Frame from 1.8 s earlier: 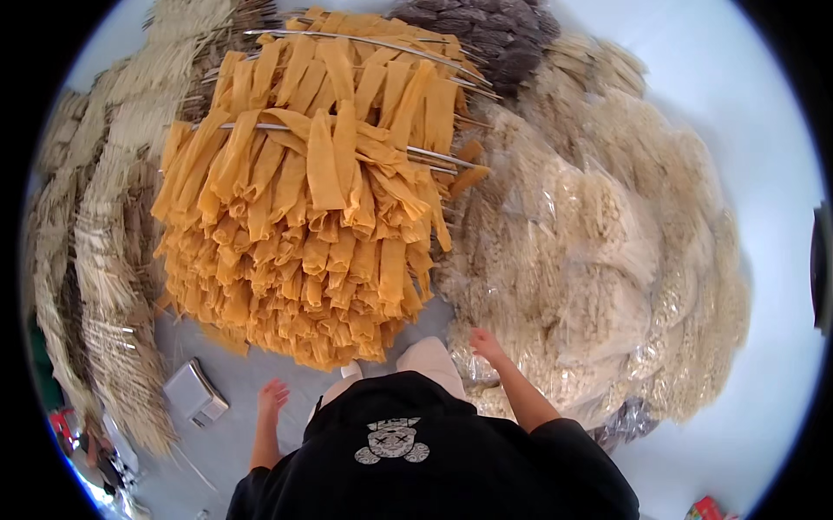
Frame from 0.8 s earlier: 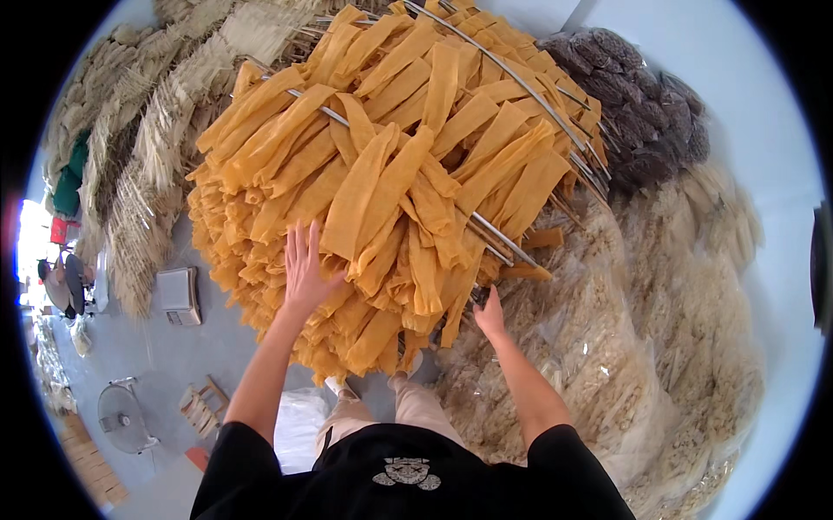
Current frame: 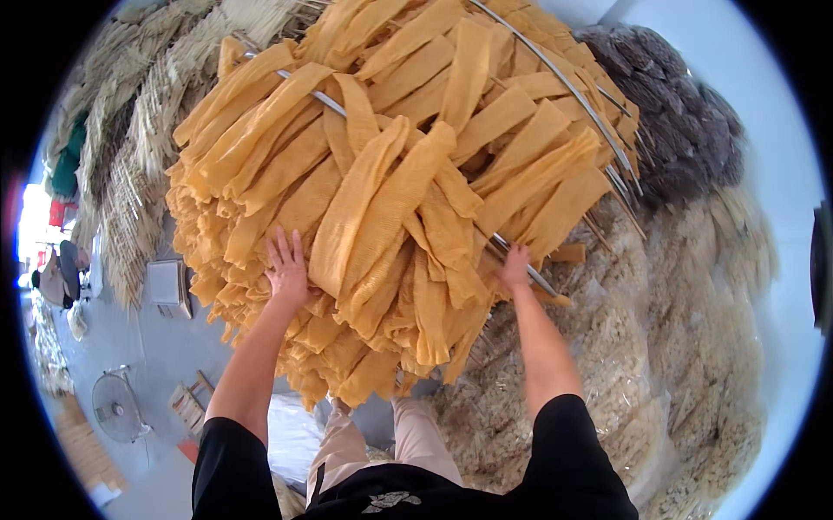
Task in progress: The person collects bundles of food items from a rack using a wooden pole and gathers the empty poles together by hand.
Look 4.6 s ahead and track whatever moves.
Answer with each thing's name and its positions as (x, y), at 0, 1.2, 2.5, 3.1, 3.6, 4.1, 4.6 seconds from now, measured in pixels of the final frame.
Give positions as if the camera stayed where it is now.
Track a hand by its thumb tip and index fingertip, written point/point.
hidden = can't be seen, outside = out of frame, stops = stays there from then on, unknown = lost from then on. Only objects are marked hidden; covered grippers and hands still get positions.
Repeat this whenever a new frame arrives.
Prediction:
bundle of three long poles: (404, 169) (343, 224) hidden hidden outside (213, 517) (236, 518)
batch of orange tofu skin strips: (371, 201) (320, 229) (198, 448) (172, 513) (202, 517) (222, 494) (226, 434)
left hand: (316, 296)/(294, 232) (300, 314)/(288, 267) (244, 323)/(203, 261) (252, 405)/(172, 334) (327, 378)/(330, 305) (355, 357)/(341, 339) (389, 367)/(388, 350)
right hand: (494, 271)/(510, 241) (504, 355)/(498, 337) outside outside outside outside outside

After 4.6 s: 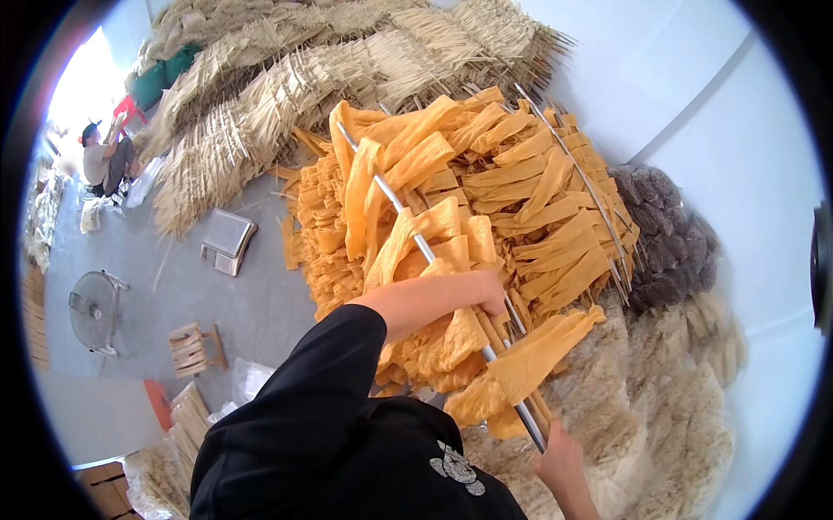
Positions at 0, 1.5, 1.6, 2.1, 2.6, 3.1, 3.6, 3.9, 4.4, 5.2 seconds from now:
bundle of three long poles: (462, 305) (432, 335) (418, 330) (367, 287) (344, 303) (313, 300) (238, 302) (232, 321) stops
batch of orange tofu skin strips: (423, 286) (356, 343) (345, 350) (353, 357) (322, 356) stops
left hand: (490, 313)/(486, 308) (347, 375)/(345, 350) (336, 376)/(343, 367) (289, 357)/(269, 345) (364, 330)/(341, 271) (333, 306)/(323, 290) (248, 300)/(240, 291) (241, 312)/(233, 304) (247, 313)/(237, 310) (242, 315)/(234, 319)
right hand: (544, 454)/(553, 426) (466, 311)/(455, 294) (449, 310)/(436, 290) (416, 263)/(406, 258) (361, 290)/(353, 276) (298, 310)/(278, 293) (313, 368)/(297, 356) (336, 371)/(320, 359) (353, 380)/(341, 365) (370, 383)/(360, 367)

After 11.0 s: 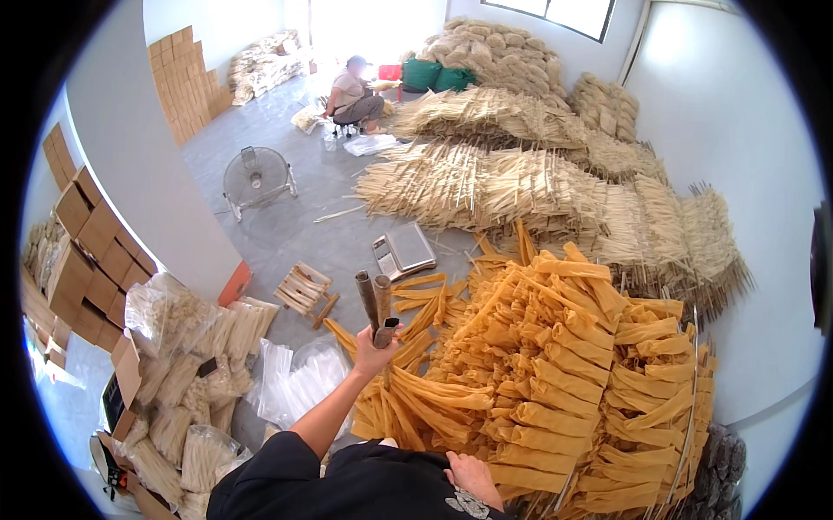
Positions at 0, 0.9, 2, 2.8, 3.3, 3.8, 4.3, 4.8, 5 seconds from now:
bundle of three long poles: (381, 329) (382, 331) (362, 341) (346, 307) (350, 311) (340, 312) (339, 320) stops
bundle of metal and wooden poles: hidden hidden hidden (602, 433) (602, 433) (602, 433) (605, 423) (612, 416) (614, 417)
batch of orange tofu skin strips: (573, 368) (573, 368) (573, 368) (573, 368) (573, 368) (573, 368) (565, 400) (572, 397) (574, 399)
left hand: (393, 338)/(395, 328) (394, 340)/(394, 328) (384, 346)/(379, 344) (361, 306)/(357, 296) (356, 296)/(350, 289) (345, 295)/(339, 286) (341, 302)/(336, 293) (340, 306)/(332, 295) (344, 312)/(337, 303)
right hand: (445, 471)/(450, 460) (447, 472)/(451, 459) (433, 461)/(437, 453) (478, 499)/(486, 494) (517, 514)/(535, 508) (513, 501)/(537, 500) (510, 500)/(535, 498) (526, 491)/(552, 491) (528, 491)/(548, 495)

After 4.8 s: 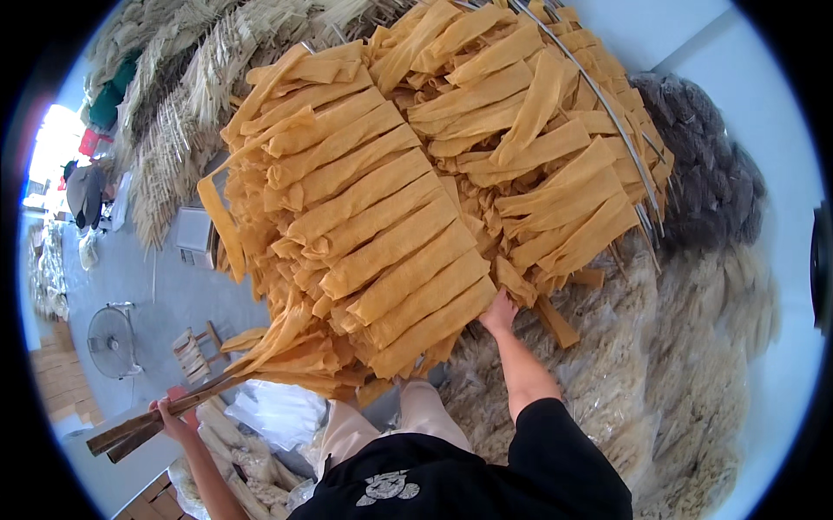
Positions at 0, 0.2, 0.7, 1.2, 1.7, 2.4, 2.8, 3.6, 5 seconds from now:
bundle of three long poles: (173, 409) (177, 407) (182, 401) (186, 390) (173, 361) (167, 338) (166, 347) (166, 357) (181, 414)
bundle of metal and wooden poles: (442, 192) (437, 197) (370, 269) (251, 373) (180, 491) hidden outside (275, 493) (293, 330)
batch of orange tofu skin strips: (374, 214) (372, 220) (319, 248) (225, 300) (167, 376) (155, 451) (191, 418) (235, 367) (234, 394)
left hand: (162, 401)/(155, 400) (167, 399)/(161, 399) (183, 389)/(176, 391) (200, 382)/(191, 384) (189, 357)/(181, 357) (182, 333)/(174, 330) (180, 340)/(172, 337) (173, 351)/(165, 347) (194, 404)/(189, 403)
right hand: (473, 314)/(503, 286) (470, 316)/(500, 297) (478, 355)/(468, 347) (408, 390)/(414, 357) (395, 470)/(414, 440) (404, 517)/(415, 500) (408, 481)/(409, 458) (431, 421)/(427, 410) (468, 350)/(428, 331)

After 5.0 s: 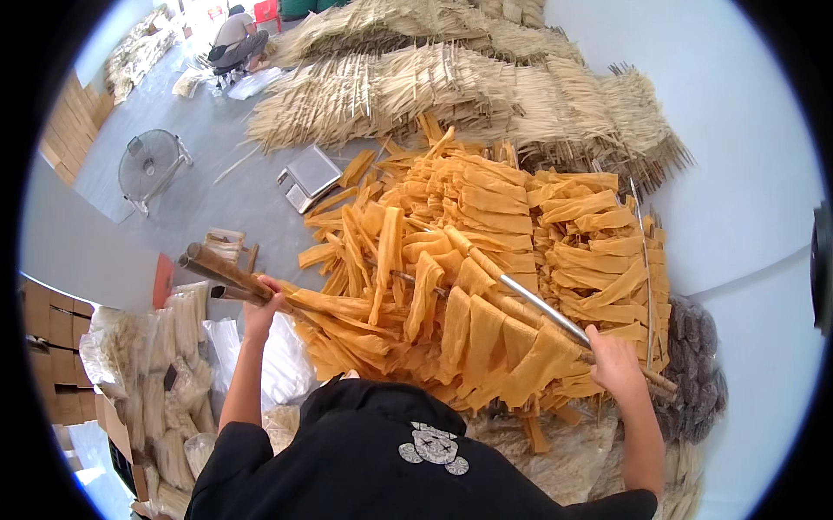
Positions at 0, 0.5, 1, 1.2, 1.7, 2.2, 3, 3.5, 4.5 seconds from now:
bundle of three long poles: (254, 291) (257, 286) (259, 268) (261, 278) (303, 291) (346, 235) (308, 230) (314, 242) (281, 259)
bundle of metal and wooden poles: (534, 309) (564, 269) (536, 271) (493, 278) (441, 277) (436, 243) (327, 255) (329, 276) (375, 240)
batch of orange tofu skin strips: (462, 318) (476, 307) (446, 309) (409, 301) (375, 299) (385, 268) stops
left hand: (281, 296)/(275, 291) (282, 290)/(277, 285) (285, 277)/(280, 272) (287, 284)/(282, 279) (330, 299)/(322, 293) (360, 262)/(361, 242) (336, 259)/(333, 249) (319, 258)/(334, 253) (303, 275)/(299, 258)
right hand: (601, 359)/(596, 342) (650, 298)/(639, 283) (563, 282)/(559, 270) (502, 289)/(499, 275) (436, 289)/(437, 280) (431, 260)/(430, 254) (336, 276)/(333, 265) (327, 309)/(322, 294) (341, 238)/(349, 240)

